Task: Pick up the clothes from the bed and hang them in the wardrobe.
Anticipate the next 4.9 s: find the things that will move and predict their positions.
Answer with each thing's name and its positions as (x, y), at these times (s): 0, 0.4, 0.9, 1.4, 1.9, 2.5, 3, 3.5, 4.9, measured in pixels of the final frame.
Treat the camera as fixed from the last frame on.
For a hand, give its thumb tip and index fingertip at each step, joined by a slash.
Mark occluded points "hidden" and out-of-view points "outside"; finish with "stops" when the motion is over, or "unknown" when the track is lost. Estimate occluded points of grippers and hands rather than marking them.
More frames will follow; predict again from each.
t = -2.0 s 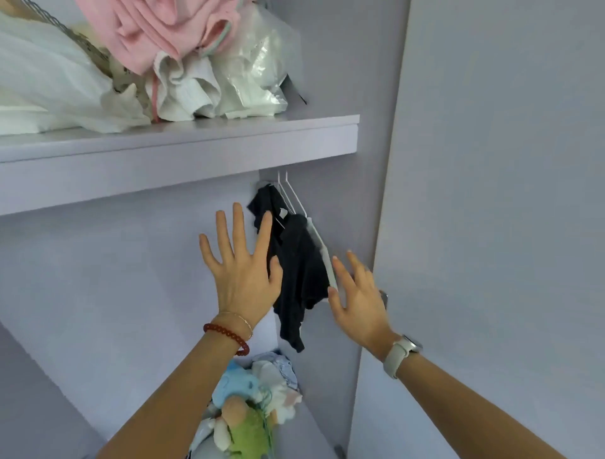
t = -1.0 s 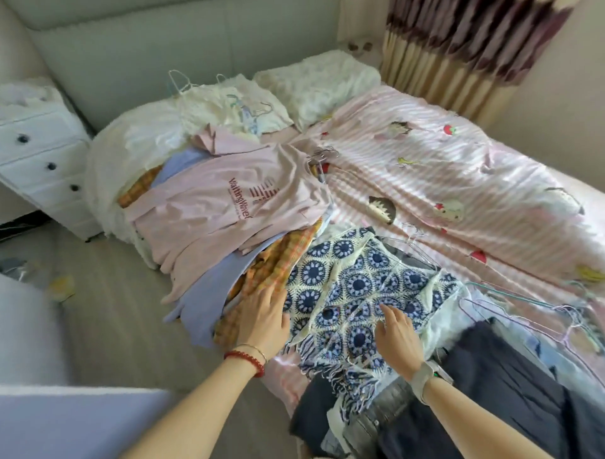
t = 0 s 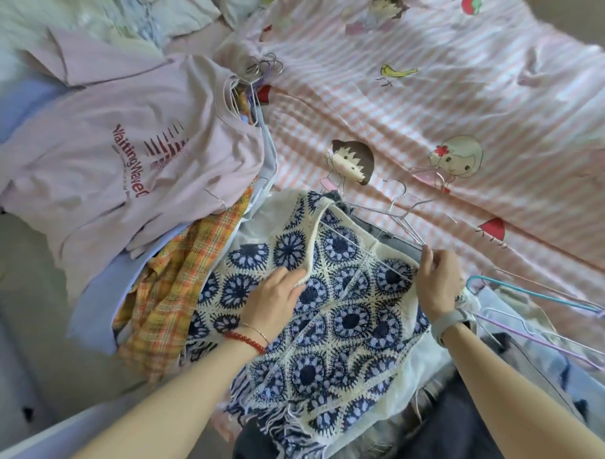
blue and white crochet cardigan on hanger: (331, 308) (302, 356) outside outside hidden hidden hidden hidden hidden
left hand: (304, 287)/(305, 273) (258, 367)/(267, 342) outside outside unknown
right hand: (426, 245)/(425, 264) (407, 284)/(408, 310) outside unknown

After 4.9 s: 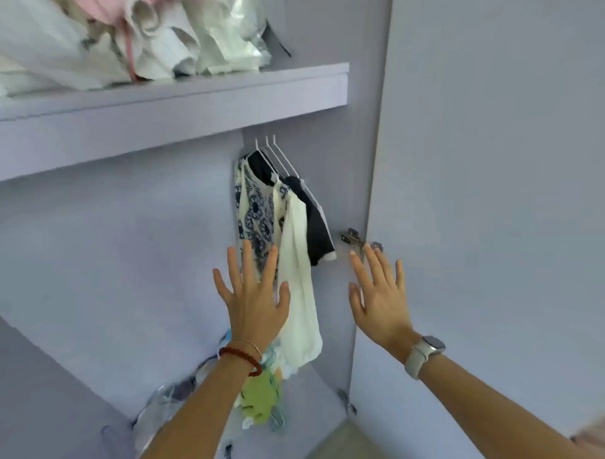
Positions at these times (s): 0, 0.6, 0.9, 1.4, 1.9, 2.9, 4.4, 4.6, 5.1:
left hand: (283, 281)/(272, 244) outside outside unknown
right hand: (353, 281)/(352, 253) outside unknown

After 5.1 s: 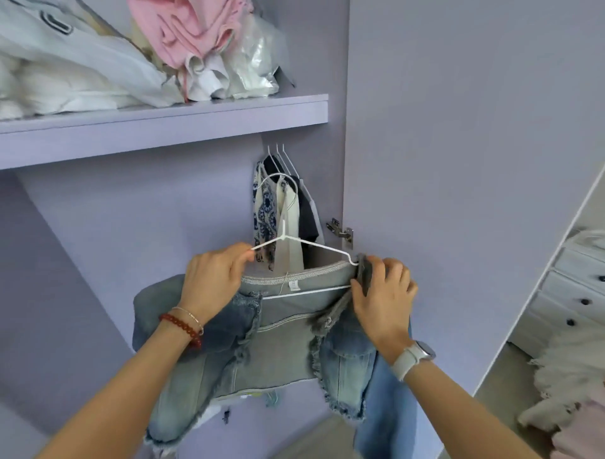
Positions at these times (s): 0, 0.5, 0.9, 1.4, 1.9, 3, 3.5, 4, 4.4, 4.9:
denim jacket on hanger: (284, 341) (224, 350) (212, 333) (201, 315) (238, 313) (275, 242) (283, 262) stops
left hand: (249, 248)/(251, 252) (170, 266)/(172, 276) (140, 268)/(141, 272) (121, 243)/(127, 248) (184, 216)/(182, 214) (193, 150)/(181, 116) (220, 200)/(211, 169) (387, 380)/(395, 368) outside outside
right hand: (356, 284)/(371, 262) (286, 248)/(287, 241) (241, 243)/(236, 249) (239, 246)/(251, 244) (265, 239)/(276, 244) (267, 180)/(278, 186) (280, 218)/(286, 205) (459, 441)/(477, 431) outside unknown

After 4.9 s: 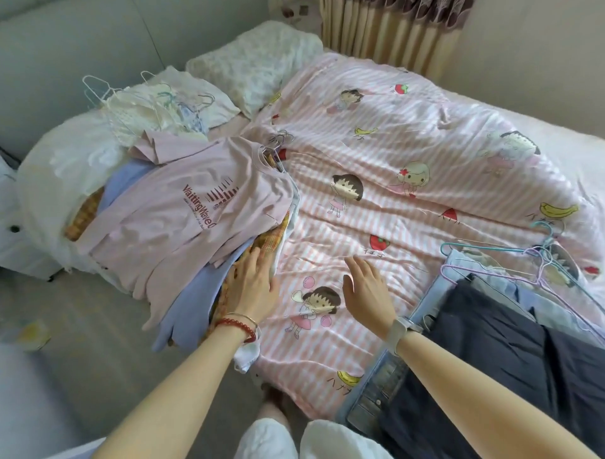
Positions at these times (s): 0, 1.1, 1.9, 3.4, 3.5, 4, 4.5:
pink printed T-shirt on hanger: (194, 208) (196, 202) (236, 254) outside hidden hidden hidden
left hand: (269, 284)/(268, 260) (231, 231)/(228, 226) (200, 234)/(200, 244) unknown
right hand: (346, 275)/(345, 257) (268, 158)/(266, 164) (310, 212)/(304, 218) unknown

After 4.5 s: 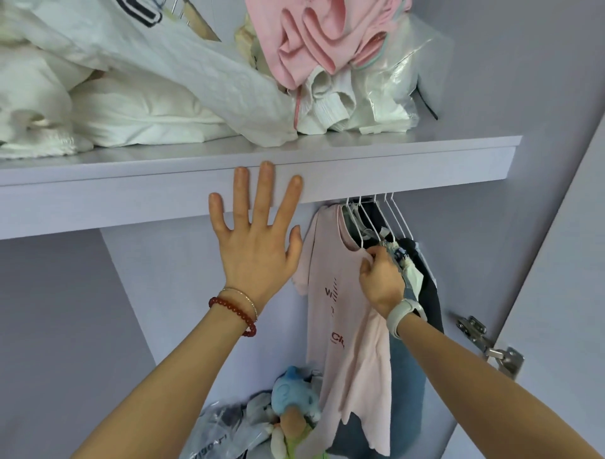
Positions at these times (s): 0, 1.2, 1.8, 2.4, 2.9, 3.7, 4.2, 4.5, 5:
pink printed T-shirt on hanger: (345, 326) hidden hidden hidden hidden (473, 450) stops
light blue collared shirt on hanger: hidden hidden hidden hidden hidden hidden outside outside (318, 332)

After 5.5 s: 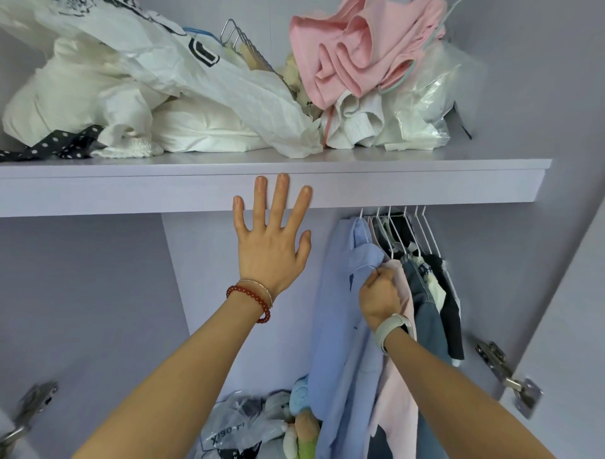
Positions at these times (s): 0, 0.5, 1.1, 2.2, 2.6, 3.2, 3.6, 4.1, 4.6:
light blue collared shirt on hanger: (345, 331) outside stops
left hand: (303, 227)/(301, 182) (336, 354)/(337, 307) outside unknown
right hand: (377, 273)/(379, 274) (428, 389)/(433, 351) unknown

